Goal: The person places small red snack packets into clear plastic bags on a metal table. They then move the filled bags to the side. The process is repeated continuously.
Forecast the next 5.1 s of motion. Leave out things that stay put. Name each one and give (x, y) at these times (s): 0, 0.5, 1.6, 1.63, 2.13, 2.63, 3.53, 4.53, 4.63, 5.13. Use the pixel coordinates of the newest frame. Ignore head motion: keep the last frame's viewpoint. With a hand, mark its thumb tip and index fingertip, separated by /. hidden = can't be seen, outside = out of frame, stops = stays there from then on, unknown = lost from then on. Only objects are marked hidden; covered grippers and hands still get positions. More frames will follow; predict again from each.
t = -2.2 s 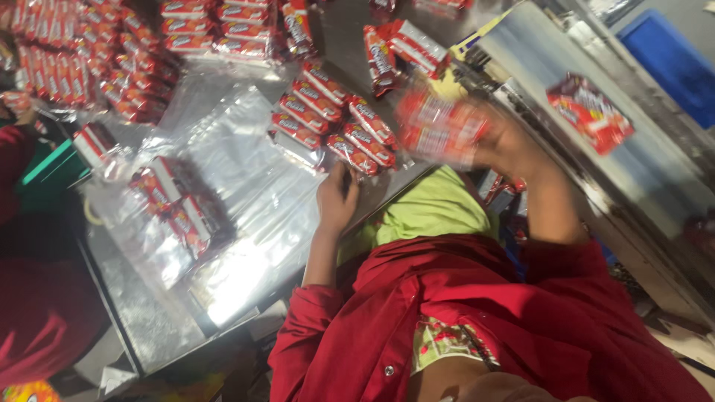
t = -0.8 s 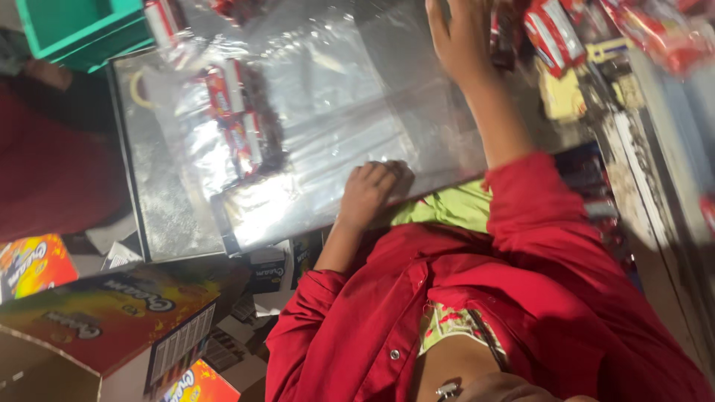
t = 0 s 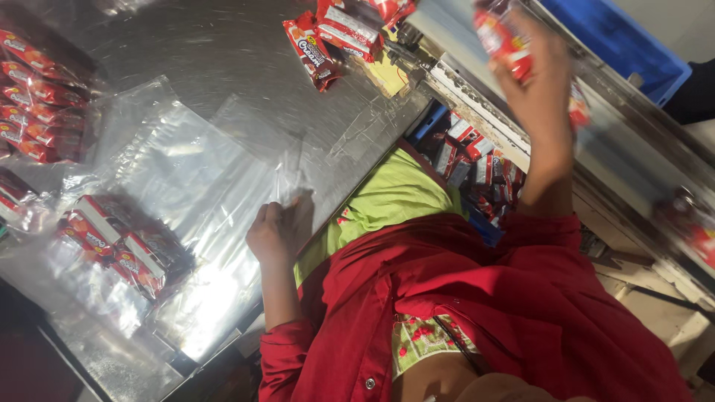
clear plastic bag: (259, 162) (262, 149) (273, 142) (283, 145) (283, 149) (271, 150) (265, 144) (265, 138) (274, 134) (271, 133)
bunch of three red snack packets: (503, 39) (496, 55) (283, 145) (279, 150) (278, 148) (277, 146) (253, 124) (238, 116) (244, 111) (240, 109)
pair of red snack packets: hidden hidden hidden hidden (439, 36) (391, 136) (233, 165) (239, 168) (242, 160) (229, 157)
bunch of three red snack packets: hidden hidden hidden hidden hidden hidden (382, 5) (304, 139) (307, 139) (301, 143)
left hand: (289, 208)/(284, 212) (306, 201)/(301, 182) (318, 194)/(296, 188) (314, 190)/(296, 185) (317, 202)/(299, 197) (293, 194)/(284, 192) (302, 185)/(297, 178) (341, 192)/(330, 185) (330, 180)/(308, 181) (316, 179)/(292, 174)
right hand: (490, 63)/(512, 17) (492, 92)/(527, 21) (312, 194)/(315, 156) (311, 206)/(315, 160) (444, 56)/(459, 13) (418, 169)/(400, 125) (393, 14)/outside (311, 154)/(318, 113) (309, 157)/(318, 123) (463, 70)/(474, 25)

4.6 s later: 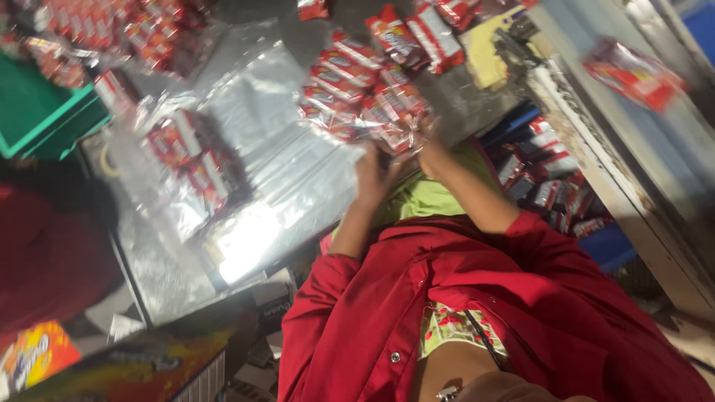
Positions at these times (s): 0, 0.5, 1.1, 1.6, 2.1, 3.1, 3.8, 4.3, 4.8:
clear plastic bag: (366, 95) (366, 93) (351, 91) (326, 81) hidden hidden hidden hidden hidden
clear plastic bag: hidden hidden hidden hidden (347, 124) (366, 104) (364, 100) (345, 112) (373, 87)
bunch of three red snack packets: (346, 65) (345, 61) (339, 59) (300, 43) hidden hidden hidden hidden hidden
pair of red snack packets: (328, 112) (320, 104) (314, 102) (284, 85) hidden hidden hidden hidden hidden
bunch of three red snack packets: (393, 109) (390, 110) (385, 105) (353, 73) hidden hidden hidden hidden hidden
pair of red snack packets: hidden (585, 41) (400, 167) (335, 119) hidden hidden hidden hidden hidden
bunch of three red snack packets: hidden hidden hidden hidden hidden (621, 54) (426, 114) (375, 148) (389, 123)
left hand: (407, 154)/(385, 149) (393, 149)/(372, 138) (359, 142)/(357, 144) (368, 180)/(350, 164) (374, 191)/(373, 172) (369, 177)/(370, 162) (398, 157)/(399, 145) (354, 144)/(355, 135) (364, 157)/(357, 140)
right hand: (391, 127)/(408, 97) (588, 76)/(620, 29) (410, 178)/(402, 168) (358, 145)/(337, 112) unknown

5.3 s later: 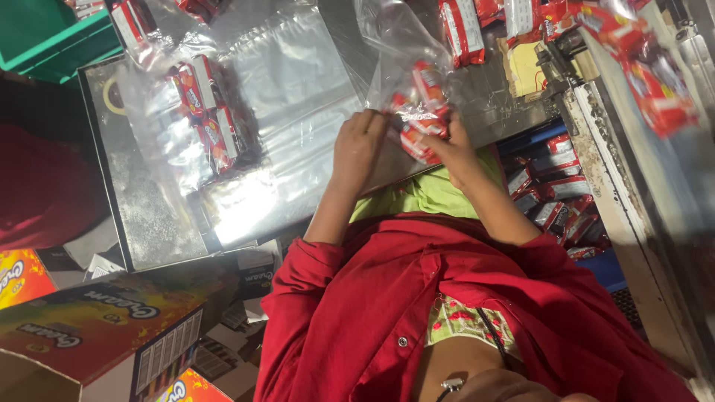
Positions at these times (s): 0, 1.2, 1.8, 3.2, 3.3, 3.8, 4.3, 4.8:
clear plastic bag: (404, 73) (411, 102) (405, 90) (396, 80) (395, 78) (404, 81) (395, 85) (409, 78)
bunch of three red snack packets: (422, 114) (411, 105) (406, 94) (386, 46) (389, 46) (403, 56) (396, 58) (410, 49)
pair of red snack packets: hidden hidden hidden (360, 85) (353, 79) (365, 81) (360, 84) (371, 74)
red snack packet: hidden hidden hidden hidden hidden (616, 70) (574, 79) (497, 42)
left hand: (385, 134)/(385, 120) (395, 144)/(392, 143) (411, 145)/(402, 134) (419, 158)/(419, 144) (402, 137)/(399, 122) (399, 132)/(399, 123) (400, 129)/(394, 123) (408, 126)/(404, 123)
right hand: (427, 136)/(435, 111) (420, 137)/(447, 93) (604, 77)/(664, 39) (398, 162)/(394, 136) (431, 159)/(426, 140) (608, 110)/(650, 52) (575, 106)/(604, 58) (664, 130)/(714, 95)

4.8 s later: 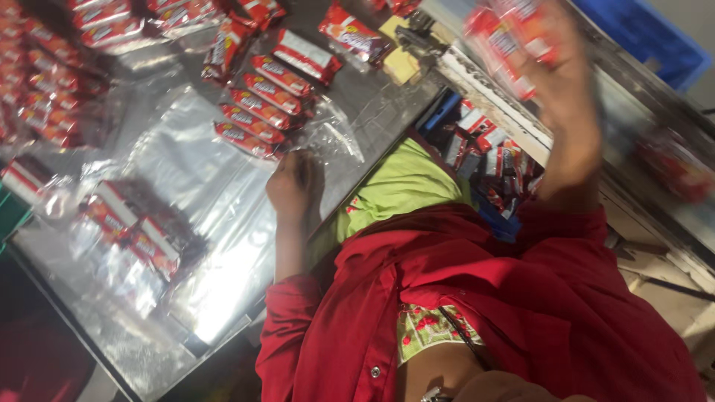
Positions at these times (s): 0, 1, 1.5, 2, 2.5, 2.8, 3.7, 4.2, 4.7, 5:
clear plastic bag: (285, 117) (284, 120) (286, 111) (283, 118) (264, 114) (257, 120) hidden hidden hidden hidden
clear plastic bag: hidden hidden hidden hidden hidden hidden (232, 211) (254, 161) (275, 150) (237, 160)
bunch of three red snack packets: (270, 93) (254, 99) (259, 85) (254, 94) (243, 89) (221, 85) hidden hidden hidden hidden
pair of red snack packets: (248, 132) (254, 144) (249, 130) (246, 137) (231, 131) (209, 129) hidden hidden hidden hidden
bunch of three red snack packets: (512, 39) (316, 112) (318, 122) (318, 127) (301, 118) (290, 112) hidden hidden hidden hidden
pair of red snack packets: hidden hidden hidden (490, 56) (342, 159) (280, 158) hidden hidden hidden hidden
bunch of three red snack packets: hidden hidden hidden hidden hidden hidden hidden (493, 29) (379, 105) (291, 188)
left hand: (308, 159)/(304, 157) (347, 174)/(334, 165) (329, 165)/(311, 160) (327, 168)/(309, 163) (305, 173)/(302, 172) (284, 221)/(270, 208) (264, 246)/(263, 242) (289, 198)/(287, 189) (322, 187)/(317, 180) (251, 179)/(259, 177)
right hand: (517, 60)/(538, 12) (321, 142)/(331, 102) (473, 48)/outside (496, 97)/(510, 38) (354, 168)/(345, 147) (317, 184)/(304, 159) (425, 67)/(428, 27) (504, 63)/(517, 2) (388, 149)/(391, 74) (333, 197)/(294, 197)

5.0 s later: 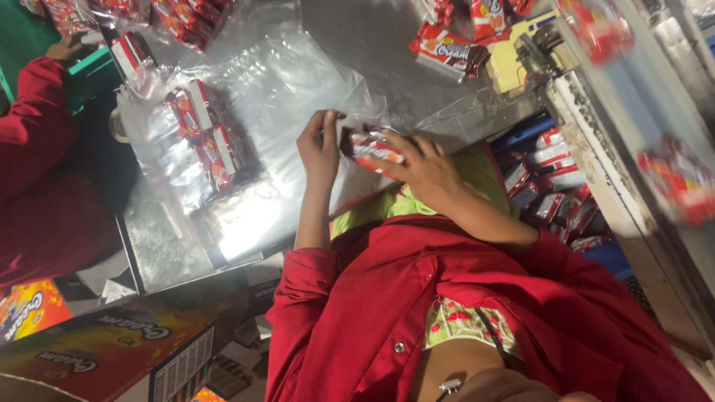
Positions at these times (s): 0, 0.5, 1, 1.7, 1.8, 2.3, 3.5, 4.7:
clear plastic bag: (341, 100) (384, 111) (383, 98) (386, 88) (379, 96) (377, 86) (378, 89) (401, 96)
bunch of three red snack packets: (374, 147) (396, 123) (389, 102) (393, 95) (384, 98) (376, 57) (374, 56) (398, 60)
pair of red snack packets: hidden hidden hidden (423, 180) (398, 165) (340, 88) (339, 88) (360, 87)
bunch of three red snack packets: hidden hidden hidden hidden hidden hidden (482, 156) (418, 124)
left hand: (344, 123)/(351, 125) (390, 167)/(375, 159) (398, 150)/(381, 153) (367, 131)/(369, 139) (359, 136)/(360, 139) (387, 146)/(387, 136) (368, 132)/(372, 134) (414, 158)/(389, 137)
right hand: (405, 172)/(375, 155) (404, 142)/(410, 119) (602, 54)/(652, 20) (452, 194)/(443, 168) (417, 183)/(412, 167) (432, 174)/(416, 143) (509, 200)/(509, 136) (570, 33)/(592, 20)

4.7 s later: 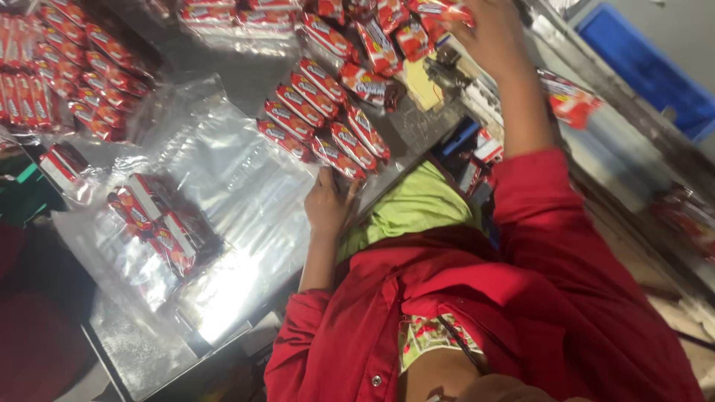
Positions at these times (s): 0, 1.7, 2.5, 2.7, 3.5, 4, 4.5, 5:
clear plastic bag: (326, 125) (313, 55) hidden hidden hidden hidden hidden hidden
clear plastic bag: hidden (270, 158) (290, 146) (299, 139) (273, 138) (311, 142) stops
bunch of three red snack packets: hidden hidden (565, 36) (539, 57) (309, 184) (324, 148) (311, 140) (314, 142)
pair of red snack packets: hidden hidden hidden hidden hidden hidden (556, 71) (440, 149)
left hand: (360, 177)/(330, 165) (324, 214)/(305, 191) (319, 185)/(305, 198) (307, 179)/(304, 183) (282, 174)/(283, 168) (330, 207)/(316, 199) (337, 183)/(327, 190) (338, 187)/(326, 191)
right hand: (454, 21)/(469, 3) (288, 57)/(295, 43) (558, 61)/(575, 17) (539, 97)/(561, 36) (338, 197)/(312, 197) (336, 165)/(337, 149) (535, 91)/(562, 35) unknown

